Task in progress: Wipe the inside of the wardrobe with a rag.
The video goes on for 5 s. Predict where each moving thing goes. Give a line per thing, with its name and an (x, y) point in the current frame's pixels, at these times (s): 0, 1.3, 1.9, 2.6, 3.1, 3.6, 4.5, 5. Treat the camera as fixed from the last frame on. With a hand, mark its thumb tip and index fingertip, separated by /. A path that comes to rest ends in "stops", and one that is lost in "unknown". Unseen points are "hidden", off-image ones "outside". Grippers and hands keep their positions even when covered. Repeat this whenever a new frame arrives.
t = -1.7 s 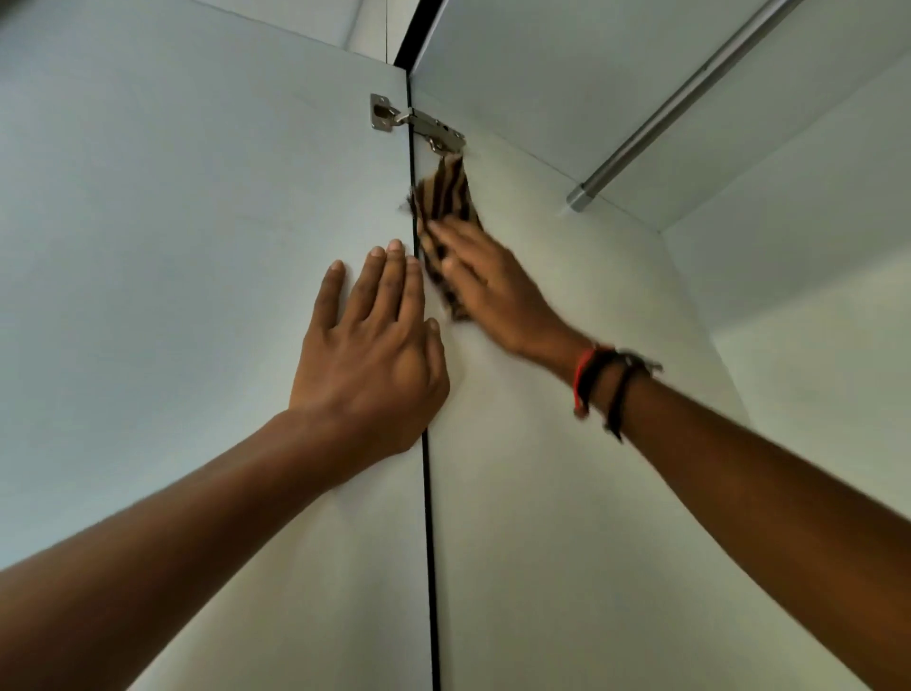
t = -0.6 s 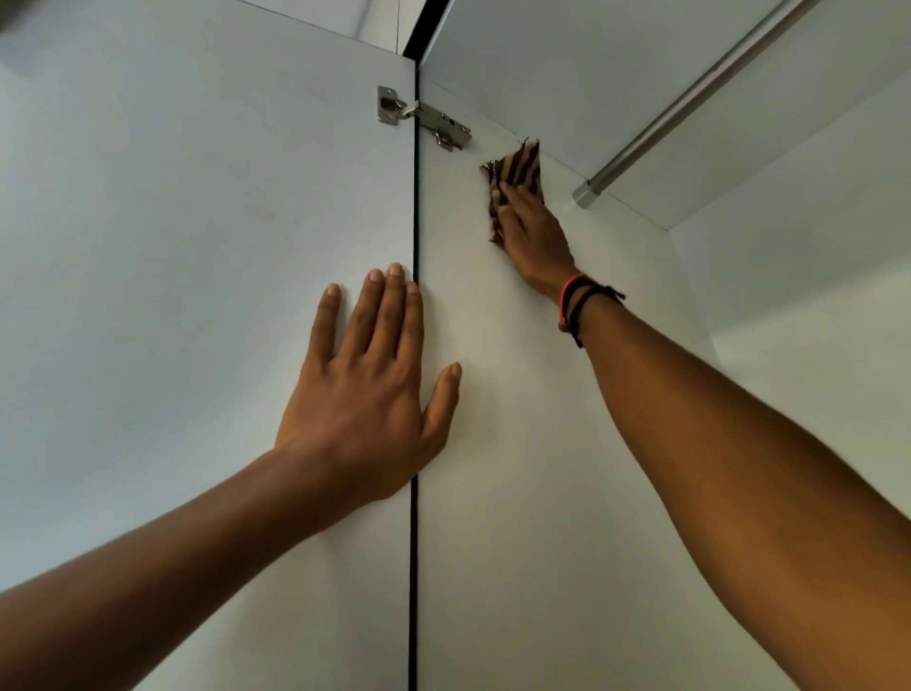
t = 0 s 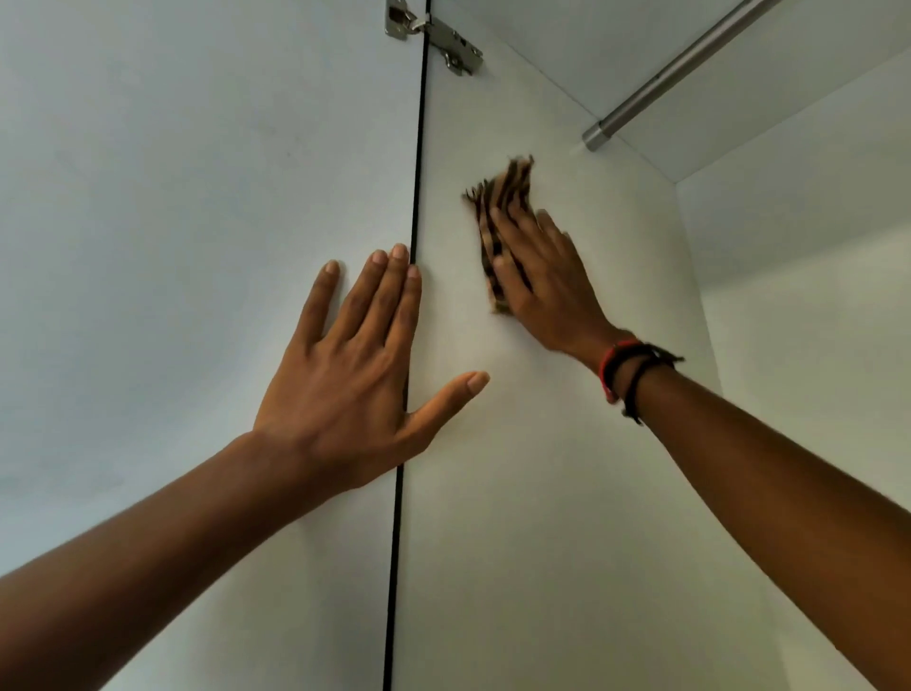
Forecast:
brown and black striped rag: (501, 214) outside outside outside outside (608, 394) (579, 153) (623, 154)
left hand: (480, 369)/(412, 256) outside/(421, 663) outside outside/(508, 591) outside/(507, 600) outside/(512, 618) (515, 355)/(472, 248) (566, 310)/(550, 211)
right hand: (503, 251)/(497, 207) outside outside outside outside (557, 417)/(588, 403) (563, 185)/(572, 167) (622, 189)/(623, 171)

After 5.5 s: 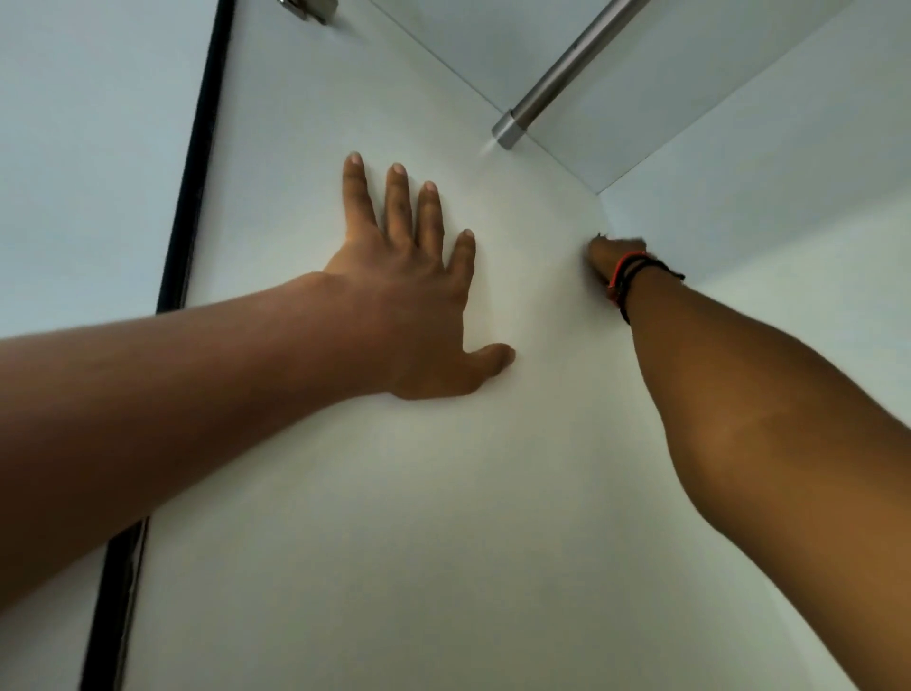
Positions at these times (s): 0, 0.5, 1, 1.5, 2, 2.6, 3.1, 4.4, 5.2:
brown and black striped rag: (609, 241) (705, 399) (774, 534) (710, 477) (761, 549) outside outside (498, 180) (582, 223)
left hand: (513, 342)/(474, 206) (540, 450)/(518, 306) (605, 654)/(589, 452) outside/(615, 555) outside/(643, 633) outside outside (485, 431)/(388, 223) (482, 401)/(381, 240)
right hand: (589, 233)/(608, 242) (681, 395)/(699, 398) (729, 530)/(736, 513) (681, 516)/(680, 474) (713, 552)/(728, 520) outside outside (465, 205)/(481, 179) (552, 229)/(560, 218)

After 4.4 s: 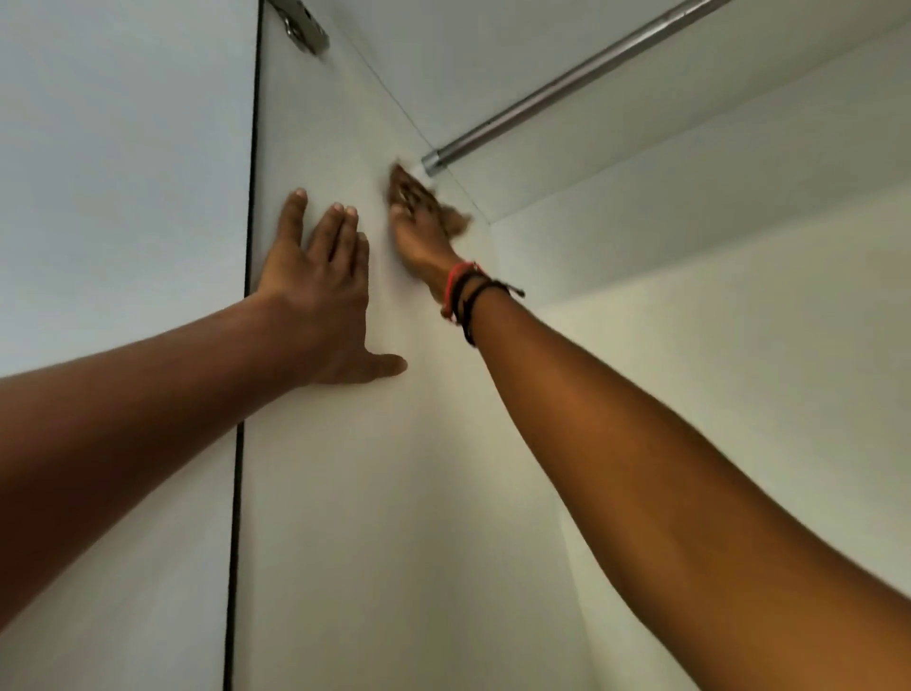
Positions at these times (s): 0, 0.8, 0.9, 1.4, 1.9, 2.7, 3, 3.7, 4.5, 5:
brown and black striped rag: (423, 204) (471, 245) (490, 284) (472, 272) (593, 562) (613, 325) (600, 231) (556, 460) (605, 541) (725, 592)
left hand: (407, 358)/(361, 225) (404, 344)/(348, 231) (419, 342)/(361, 250) (470, 388)/(455, 303) (509, 492)/(499, 412) (519, 456)/(518, 391) (532, 425)/(525, 371) (536, 431)/(524, 385) (560, 538)/(538, 474) (558, 553)/(536, 486)
right hand: (398, 216)/(409, 197) (450, 244)/(457, 237) (460, 263)/(456, 272) (477, 309)/(473, 288) (647, 582)/(623, 576) (624, 340)/(607, 319) (589, 249)/(589, 220) (563, 465)/(544, 456) (628, 559)/(601, 540) (785, 552)/(729, 557)

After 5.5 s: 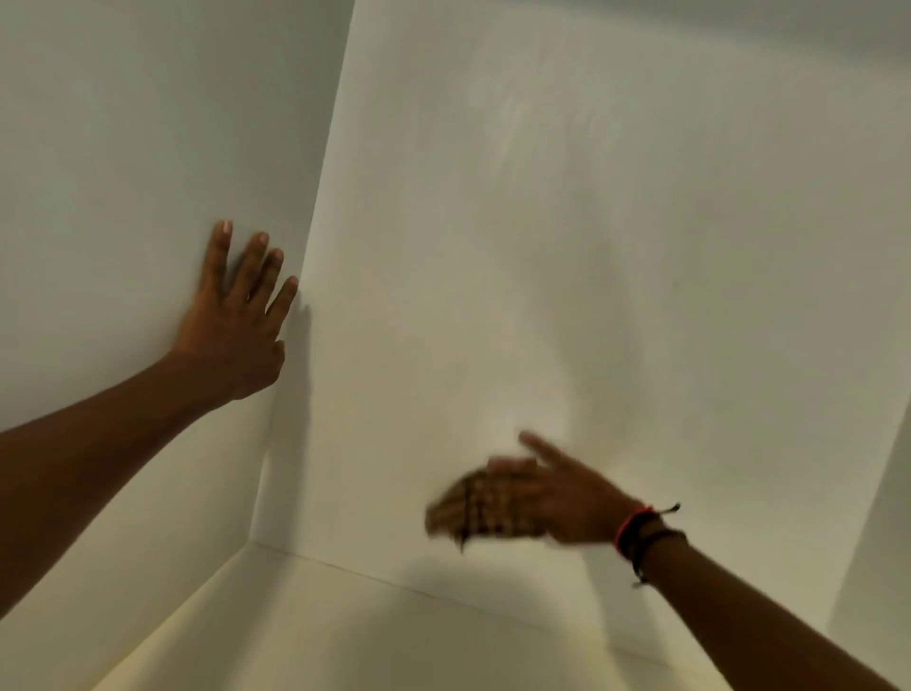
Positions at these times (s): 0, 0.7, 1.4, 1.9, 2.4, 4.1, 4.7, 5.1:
brown and black striped rag: (481, 506) (449, 506) (621, 419) (601, 430) (747, 449) hidden (761, 244) outside
left hand: (297, 338)/(304, 269) (429, 316)/(427, 274) (510, 472)/(507, 320) (488, 487)/(511, 340) (479, 489)/(511, 341) unknown
right hand: (527, 495)/(501, 481) (491, 505)/(456, 500) (612, 450)/(602, 407) (607, 474)/(578, 439) (719, 473)/(737, 432) unknown

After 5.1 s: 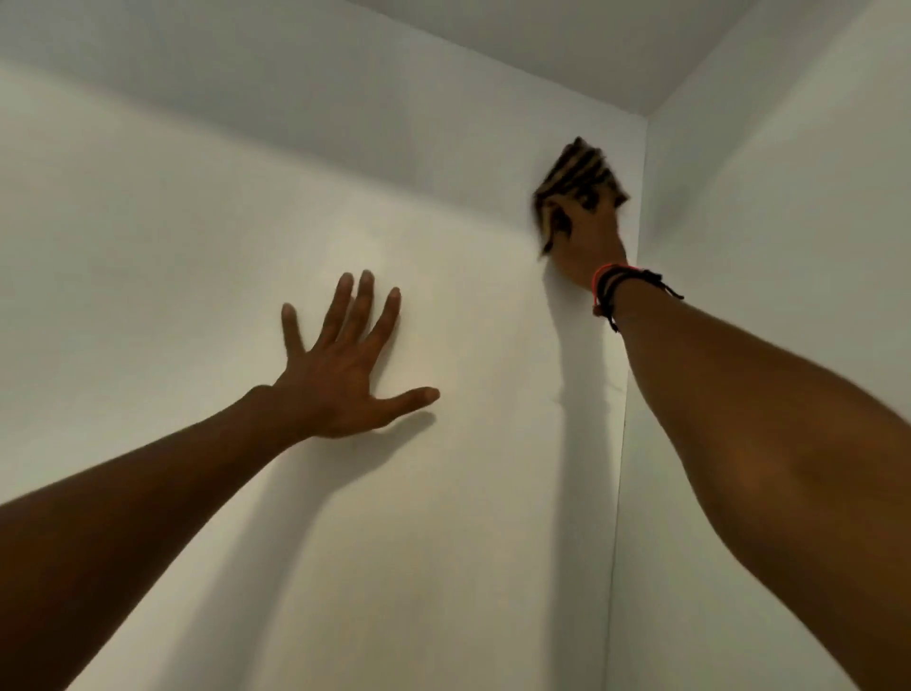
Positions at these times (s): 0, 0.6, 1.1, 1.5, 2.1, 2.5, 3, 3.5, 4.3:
brown and black striped rag: (576, 188) (627, 143) (526, 125) (534, 211) (596, 155) (409, 74) (337, 157) (386, 79) (187, 30)
left hand: (432, 397)/(393, 289) (429, 401)/(389, 299) (387, 436)/(377, 323) (369, 441)/(354, 324) (376, 454)/(366, 340) (265, 438)/(288, 334) (93, 437)/(91, 302) outside outside
right hand: (552, 228)/(556, 205) (576, 166)/(609, 133) (504, 150)/(512, 120) (516, 254)/(531, 227) (546, 189)/(595, 126) (386, 102)/(395, 76) (323, 204)/(329, 176) (346, 117)/(374, 65) (163, 71)/(199, 34)

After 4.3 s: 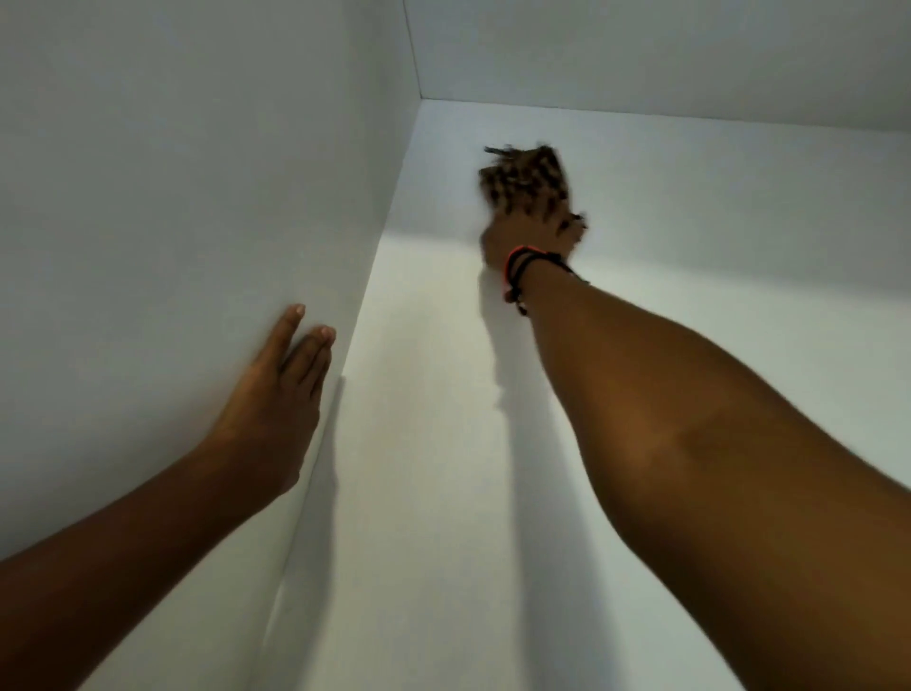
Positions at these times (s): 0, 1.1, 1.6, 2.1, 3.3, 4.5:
brown and black striped rag: (528, 185) (429, 301) (713, 376) outside outside outside
left hand: (313, 443)/(333, 351) (305, 447)/(323, 358) (430, 566)/(454, 435) outside/(743, 553) outside/(763, 646) outside
right hand: (510, 222)/(530, 185) (480, 340)/(430, 329) (725, 456)/(683, 406) outside outside outside

